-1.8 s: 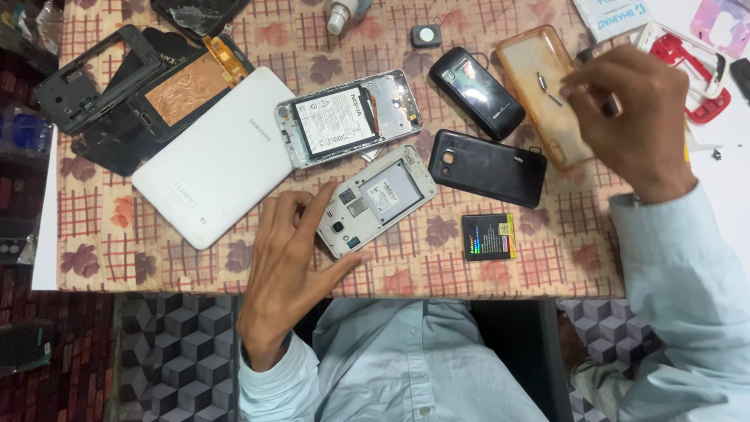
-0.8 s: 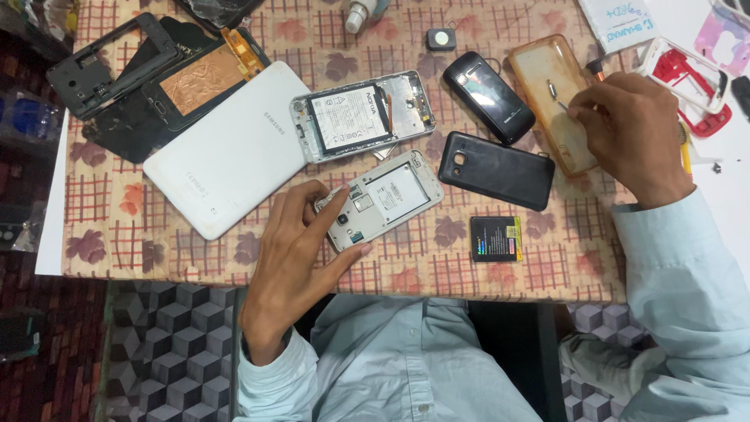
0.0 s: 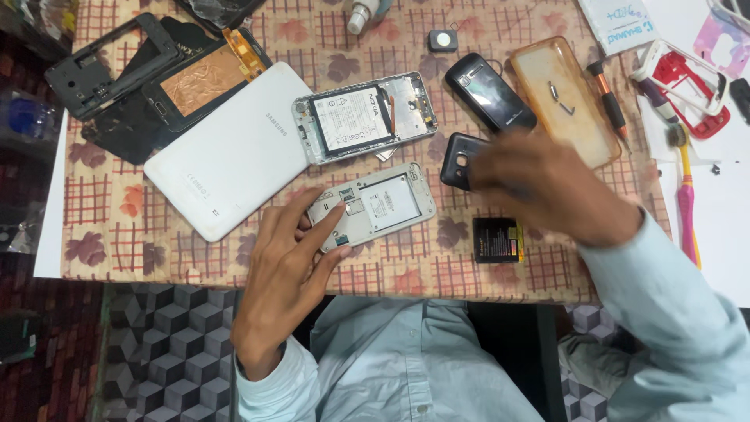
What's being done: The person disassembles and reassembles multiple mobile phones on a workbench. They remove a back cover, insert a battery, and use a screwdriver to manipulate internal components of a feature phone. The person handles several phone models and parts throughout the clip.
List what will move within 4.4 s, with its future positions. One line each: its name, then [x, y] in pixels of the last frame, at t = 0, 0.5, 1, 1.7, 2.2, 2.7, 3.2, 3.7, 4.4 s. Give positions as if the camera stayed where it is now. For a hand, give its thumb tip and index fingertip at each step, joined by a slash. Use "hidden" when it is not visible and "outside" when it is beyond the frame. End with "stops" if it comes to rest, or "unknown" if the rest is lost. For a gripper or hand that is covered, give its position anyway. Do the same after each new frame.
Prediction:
black phone battery with yellow label: [498, 240] [464, 241] [396, 211] [385, 209] [404, 200] [405, 201] [387, 212] stops
left hand: [349, 251]/[342, 206] [346, 256]/[340, 209] [338, 260]/[313, 186] [338, 260]/[322, 190] [336, 260]/[324, 196] [337, 260]/[325, 196] [339, 260]/[326, 198] [340, 260]/[327, 202] [341, 261]/[337, 208]
right hand: [479, 199]/[472, 178] [470, 266]/[439, 218] [406, 237]/[373, 191] [399, 237]/[376, 204] [444, 217]/[410, 172] [428, 222]/[407, 175] [402, 241]/[376, 203] [433, 232]/[412, 208] [469, 217]/[467, 176]

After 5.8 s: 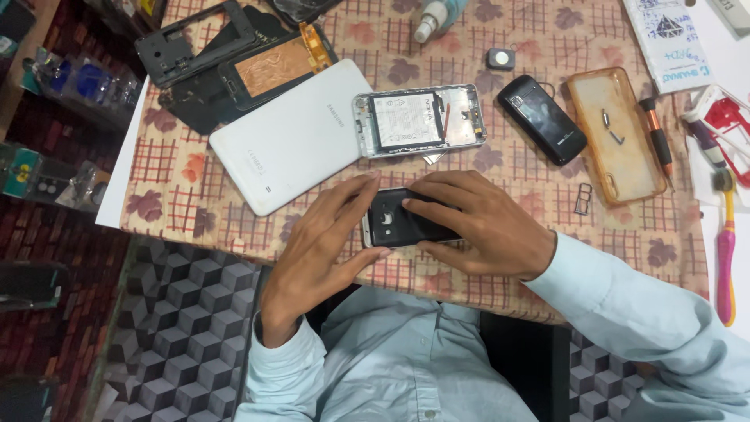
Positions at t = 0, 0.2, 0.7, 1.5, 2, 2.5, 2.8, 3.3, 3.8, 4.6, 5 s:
silver smartphone body: [420, 217] [418, 214] [418, 211] [422, 210] [420, 212] [423, 209] [420, 216] [388, 239] [364, 226] [371, 213] [374, 214]
black smartphone back cover: [422, 217] [417, 214] [418, 210] [422, 208] [423, 211] [427, 204] [423, 214] [392, 237] [368, 226] [375, 215] [377, 215]
left hand: [384, 255]/[376, 180] [381, 259]/[379, 187] [382, 250]/[383, 198] [385, 243]/[386, 205] [393, 248]/[389, 205] [405, 241]/[395, 198] [377, 225]/[388, 207] [339, 266]/[354, 232] [362, 255]/[372, 216] [379, 247]/[376, 213] [379, 246]/[376, 212]
right hand: [428, 250]/[409, 202] [420, 246]/[398, 200] [435, 254]/[402, 198] [451, 242]/[435, 210] [458, 238]/[439, 211] [469, 220]/[454, 191] [465, 221]/[453, 197] [442, 238]/[429, 214] [423, 259]/[395, 212] [531, 168]/[548, 132] [535, 157]/[572, 113]

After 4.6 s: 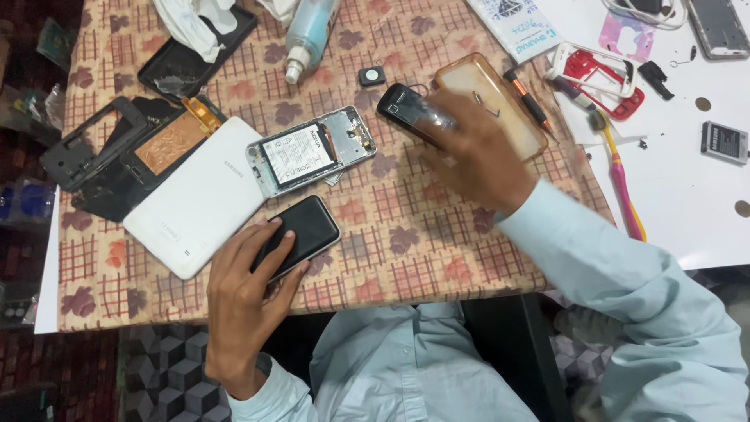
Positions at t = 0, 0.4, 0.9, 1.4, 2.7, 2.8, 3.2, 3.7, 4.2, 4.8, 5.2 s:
black keypad feature phone: [424, 117] [428, 119] [437, 146] [427, 150] [393, 240] [396, 244] [402, 250] [414, 239] [424, 231] [430, 245] [434, 241]
left hand: [303, 266]/[289, 236] [303, 265]/[289, 235] [298, 265]/[285, 235] [300, 265]/[288, 234] [383, 267]/[376, 232] [388, 273]/[377, 235] [401, 282]/[380, 228] [420, 273]/[393, 220] [429, 250]/[415, 199] [427, 228]/[407, 194] [412, 223]/[396, 199]
right hand: [419, 156]/[419, 121] [428, 145]/[441, 99] [469, 138]/[438, 145] [448, 173]/[422, 145] [420, 240]/[386, 227] [421, 242]/[391, 230] [427, 244]/[404, 236] [432, 260]/[401, 170] [441, 235]/[403, 171] [440, 237]/[393, 204] [441, 232]/[402, 208]

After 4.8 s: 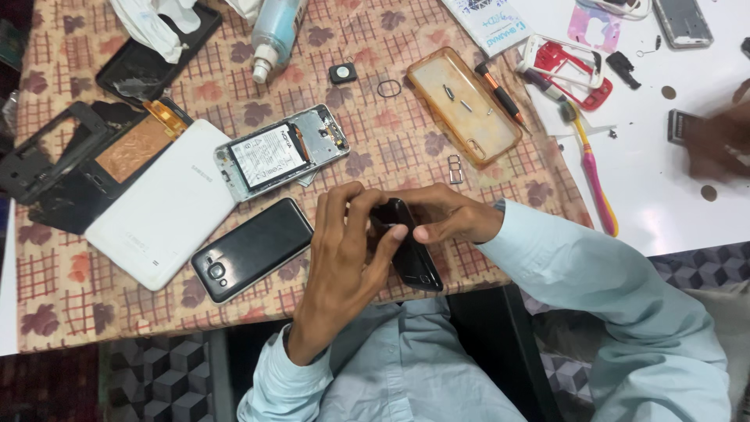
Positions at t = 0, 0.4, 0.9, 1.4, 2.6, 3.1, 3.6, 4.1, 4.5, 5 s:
silver smartphone body: [252, 250] [252, 250] [253, 246] [300, 237] [316, 245] [318, 246] [322, 247] [331, 243] [323, 248] [193, 267]
black smartphone back cover: [252, 250] [252, 250] [253, 246] [300, 237] [316, 245] [318, 246] [322, 247] [331, 243] [323, 248] [193, 267]
black keypad feature phone: [407, 244] [410, 240] [404, 158] [403, 130] [408, 129] stops
left hand: [402, 226]/[380, 194] [387, 222]/[369, 199] [287, 260]/[251, 217] [334, 258]/[294, 203] [294, 290]/[252, 218] [295, 297]/[263, 227] [297, 299]/[272, 246] [318, 298]/[301, 214] [328, 283]/[299, 215] [218, 298]/[171, 237]
right hand: [417, 235]/[372, 204] [418, 231]/[381, 208] [390, 151]/[388, 116] [385, 136]/[387, 92] [365, 265]/[340, 208] [374, 270]/[340, 210] [373, 267]/[342, 208] [377, 264]/[346, 208] [405, 178]/[406, 131] [413, 154]/[411, 115]

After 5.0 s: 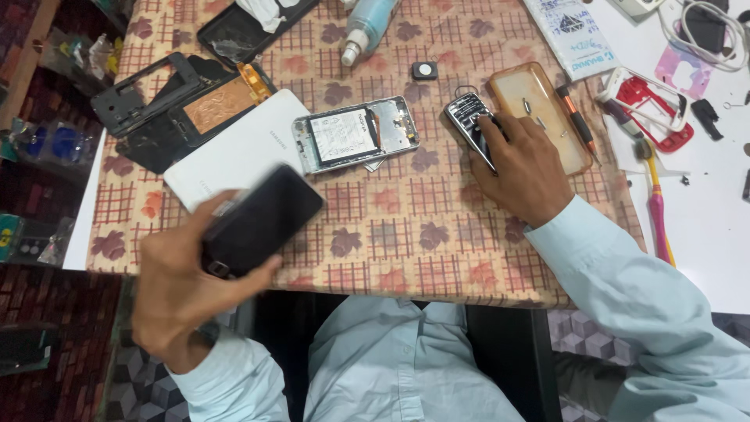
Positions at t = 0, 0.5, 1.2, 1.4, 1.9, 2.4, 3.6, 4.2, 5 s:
silver smartphone body: [260, 223] [214, 176] [235, 181] stops
black smartphone back cover: [260, 223] [214, 176] [235, 181] stops
black keypad feature phone: [480, 132] [474, 132] [499, 131] [476, 191] [439, 243] [435, 252] [391, 231] [393, 232] [370, 266]
left hand: [274, 257]/[242, 191] [233, 207]/[184, 151] [253, 220]/[213, 155] [367, 254]/[347, 200] [450, 261]/[440, 199] [417, 240]/[440, 199] [422, 253]/[366, 207] [412, 254]/[364, 209] [311, 281]/[370, 225]
right hand: [476, 157]/[483, 118] [472, 156]/[481, 119] [514, 134]/[517, 109] [480, 208]/[493, 166] [446, 249]/[445, 212] [444, 246]/[458, 201] [429, 274]/[428, 256] [422, 272]/[424, 255] [383, 297]/[403, 252]

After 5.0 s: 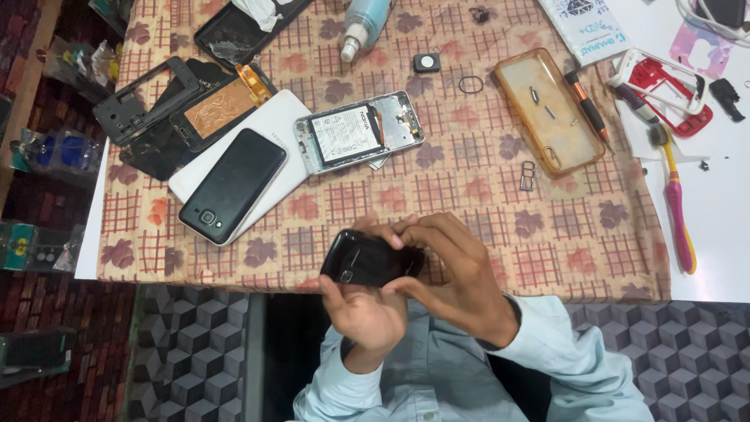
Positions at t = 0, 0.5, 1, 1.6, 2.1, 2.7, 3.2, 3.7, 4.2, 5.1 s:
black keypad feature phone: [371, 260] [365, 282] [362, 288] [360, 281] [462, 275] [439, 282] [439, 291] [422, 301] [408, 277] [401, 274]
left hand: [314, 277]/[372, 219] [298, 301]/[364, 268] [300, 308]/[375, 282] [293, 283]/[349, 278] [426, 279]/[416, 262] [440, 289]/[411, 265] [442, 302]/[409, 281] [459, 328]/[404, 281] [442, 286]/[390, 257] [436, 278]/[397, 270]
right hand: [387, 291]/[405, 244] [382, 297]/[408, 255] [384, 296]/[408, 263] [385, 302]/[397, 260] [451, 288]/[462, 258] [426, 290]/[436, 266] [415, 293]/[424, 278] [392, 300]/[422, 274] [392, 284]/[408, 256] [394, 283]/[406, 253]

